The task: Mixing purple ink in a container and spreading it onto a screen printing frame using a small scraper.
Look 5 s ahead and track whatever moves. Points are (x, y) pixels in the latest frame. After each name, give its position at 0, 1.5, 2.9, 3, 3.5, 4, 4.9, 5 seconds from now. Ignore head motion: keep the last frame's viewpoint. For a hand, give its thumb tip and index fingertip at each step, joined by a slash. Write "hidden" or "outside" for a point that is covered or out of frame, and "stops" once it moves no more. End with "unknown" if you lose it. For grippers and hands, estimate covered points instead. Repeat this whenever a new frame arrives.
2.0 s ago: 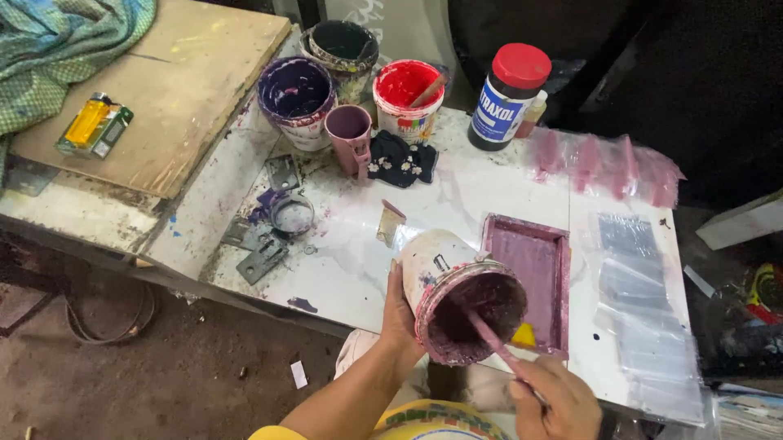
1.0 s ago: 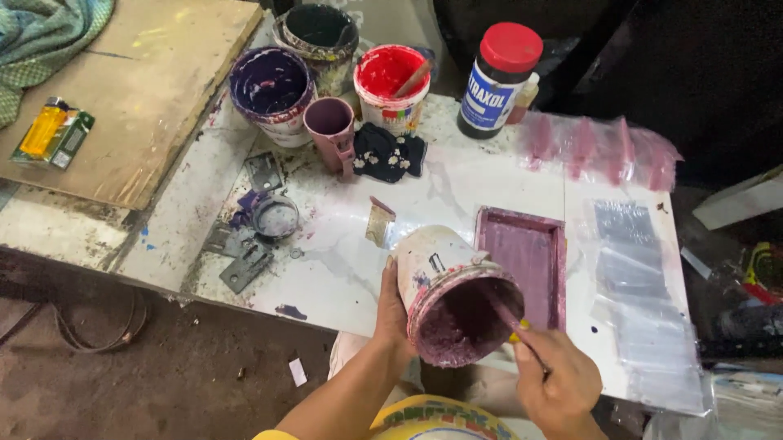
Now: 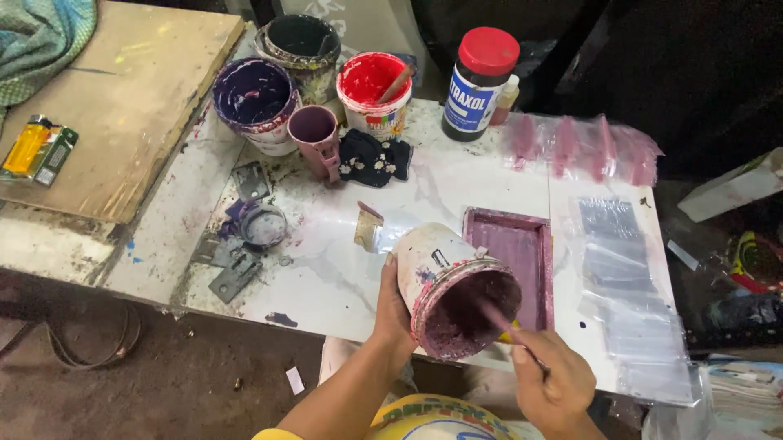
ink-coated stirring stick: (507, 328) (484, 343) (500, 344) (510, 330) (491, 349) (495, 345) (533, 338) (525, 351)
left hand: (390, 253)/(431, 252) (390, 257)/(425, 257) (407, 253)/(444, 254) (404, 251)/(443, 253) (409, 253)/(450, 254) (400, 250)/(441, 251) stops
right hand: (520, 346)/(518, 332) (488, 358)/(484, 344) (506, 359)/(498, 341) (527, 356)/(522, 340) (492, 359)/(483, 341) (504, 361)/(487, 340) (545, 358)/(543, 345) (531, 376)/(533, 366)

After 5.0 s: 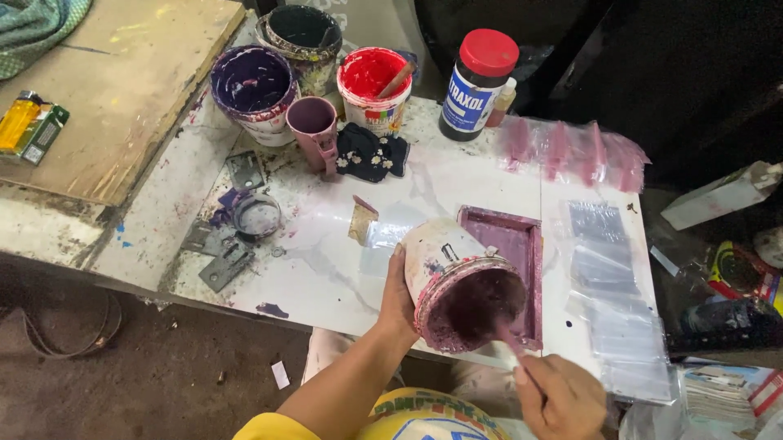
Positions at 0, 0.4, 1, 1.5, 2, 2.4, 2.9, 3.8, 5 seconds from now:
ink-coated stirring stick: (515, 346) (500, 370) (487, 347) (487, 347) (492, 339) (499, 337) (496, 337) (514, 327) (536, 330)
right hand: (520, 370)/(522, 361) (524, 394)/(512, 382) (502, 364)/(498, 353) (496, 362)/(488, 348) (510, 360)/(502, 346) (506, 356)/(507, 346) (517, 363)/(513, 349) (553, 338)/(540, 334) (586, 360)/(574, 349)

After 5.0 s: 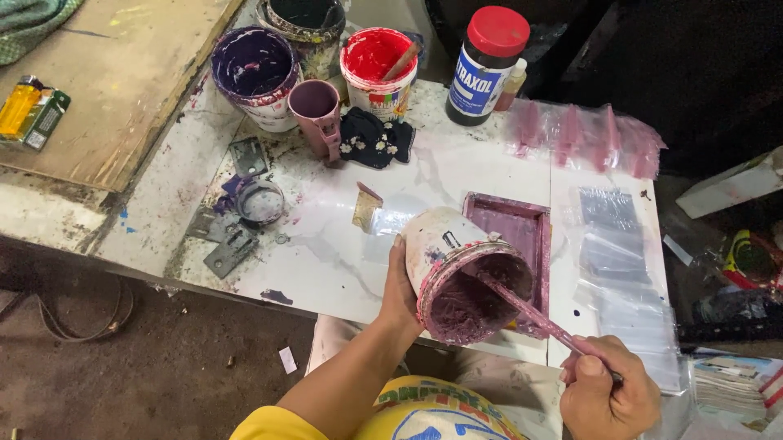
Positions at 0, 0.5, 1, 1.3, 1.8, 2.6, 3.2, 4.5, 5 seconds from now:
ink-coated stirring stick: (540, 320) (543, 322) (544, 323) (545, 323) (495, 333) (529, 319) (497, 333) (503, 330) (521, 322)
right hand: (590, 351)/(578, 340) (593, 352)/(580, 342) (593, 352)/(581, 345) (596, 352)/(582, 343) (511, 349)/(505, 337) (543, 347)/(539, 331) (495, 351)/(494, 338) (529, 351)/(519, 336) (535, 352)/(533, 333)

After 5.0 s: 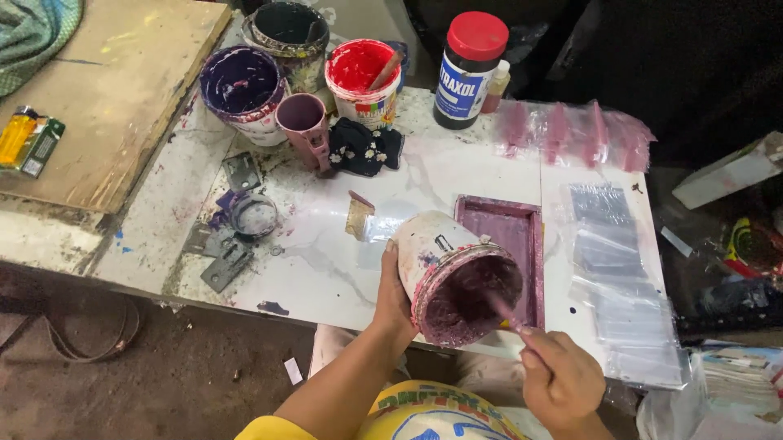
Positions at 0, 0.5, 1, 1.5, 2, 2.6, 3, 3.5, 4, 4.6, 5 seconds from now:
ink-coated stirring stick: (514, 321) (472, 345) (470, 336) (487, 339) (479, 343) (493, 329) (524, 325) (515, 335) (512, 336) (500, 324) (504, 325)
right hand: (529, 351)/(526, 332) (474, 364)/(467, 342) (482, 365)/(478, 345) (488, 354)/(488, 342) (487, 358)/(480, 345) (510, 359)/(504, 341) (534, 355)/(536, 333) (536, 368)/(533, 348) (539, 366)/(532, 348) (495, 336)/(495, 330) (501, 335)/(501, 325)

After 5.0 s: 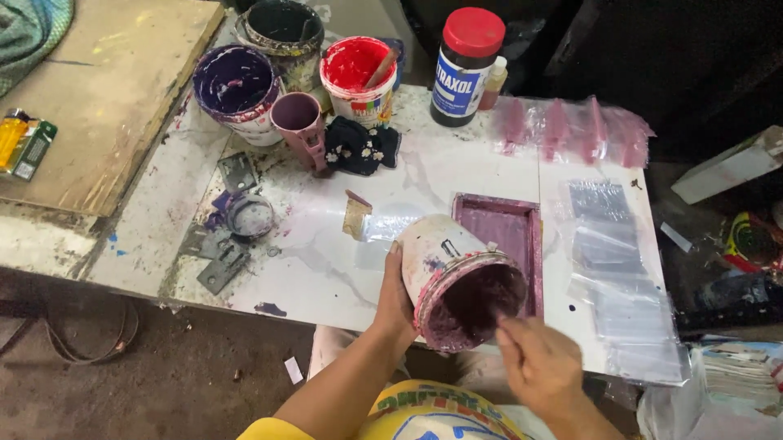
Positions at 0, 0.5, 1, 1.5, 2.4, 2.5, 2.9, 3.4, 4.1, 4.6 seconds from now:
white tub of mauve ink: (461, 284) (459, 286) (457, 285) (460, 285) (439, 271) (436, 271) (438, 270) (430, 258) (416, 257) (414, 259)
ink-coated stirring stick: (503, 324) (489, 331) (491, 333) (501, 332) (513, 314) (513, 306) (504, 317) (524, 282) (572, 255) (541, 257)
left hand: (396, 241)/(432, 237) (396, 244)/(438, 242) (391, 243)/(435, 242) (393, 242)/(438, 244) (370, 242)/(413, 235) (369, 243)/(410, 233) (367, 242)/(410, 233) (363, 235)/(400, 221) (349, 237)/(386, 219) (349, 241)/(384, 224)
right hand: (500, 334)/(500, 324) (496, 346)/(487, 332) (508, 349)/(499, 339) (522, 353)/(514, 338) (561, 339)/(545, 330) (576, 333)/(561, 327) (516, 340)/(512, 320) (589, 302)/(575, 303) (632, 288)/(624, 286) (587, 280)/(574, 275)

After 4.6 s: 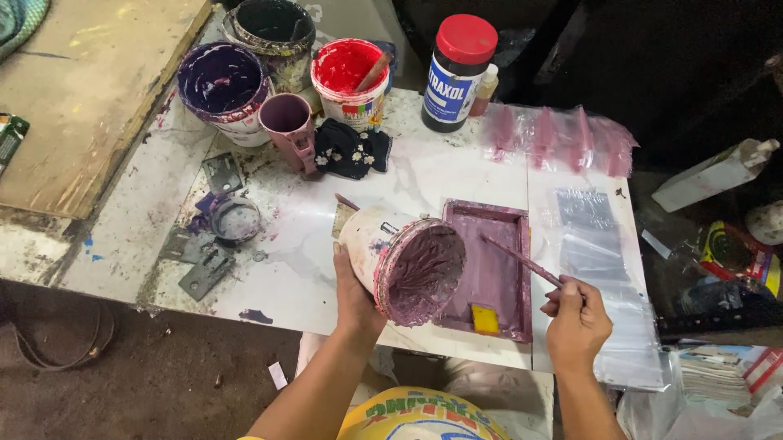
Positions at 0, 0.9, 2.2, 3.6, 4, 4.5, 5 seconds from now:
white tub of mauve ink: (404, 265) (407, 268) (408, 270) (411, 267) (409, 267) (409, 265) (426, 270)
ink-coated stirring stick: (529, 264) (523, 270) (518, 268) (527, 266) (518, 268) (560, 262) (452, 317)
left hand: (338, 247)/(373, 229) (340, 244)/(374, 228) (343, 249)/(380, 230) (344, 248)/(379, 234) (343, 248)/(377, 232) (345, 246)/(375, 231) (357, 246)/(396, 230)
right hand: (573, 287)/(560, 282) (546, 296)/(540, 286) (535, 298)/(533, 285) (562, 294)/(553, 285) (543, 296)/(536, 286) (607, 310)/(604, 294) (463, 343)/(459, 319)

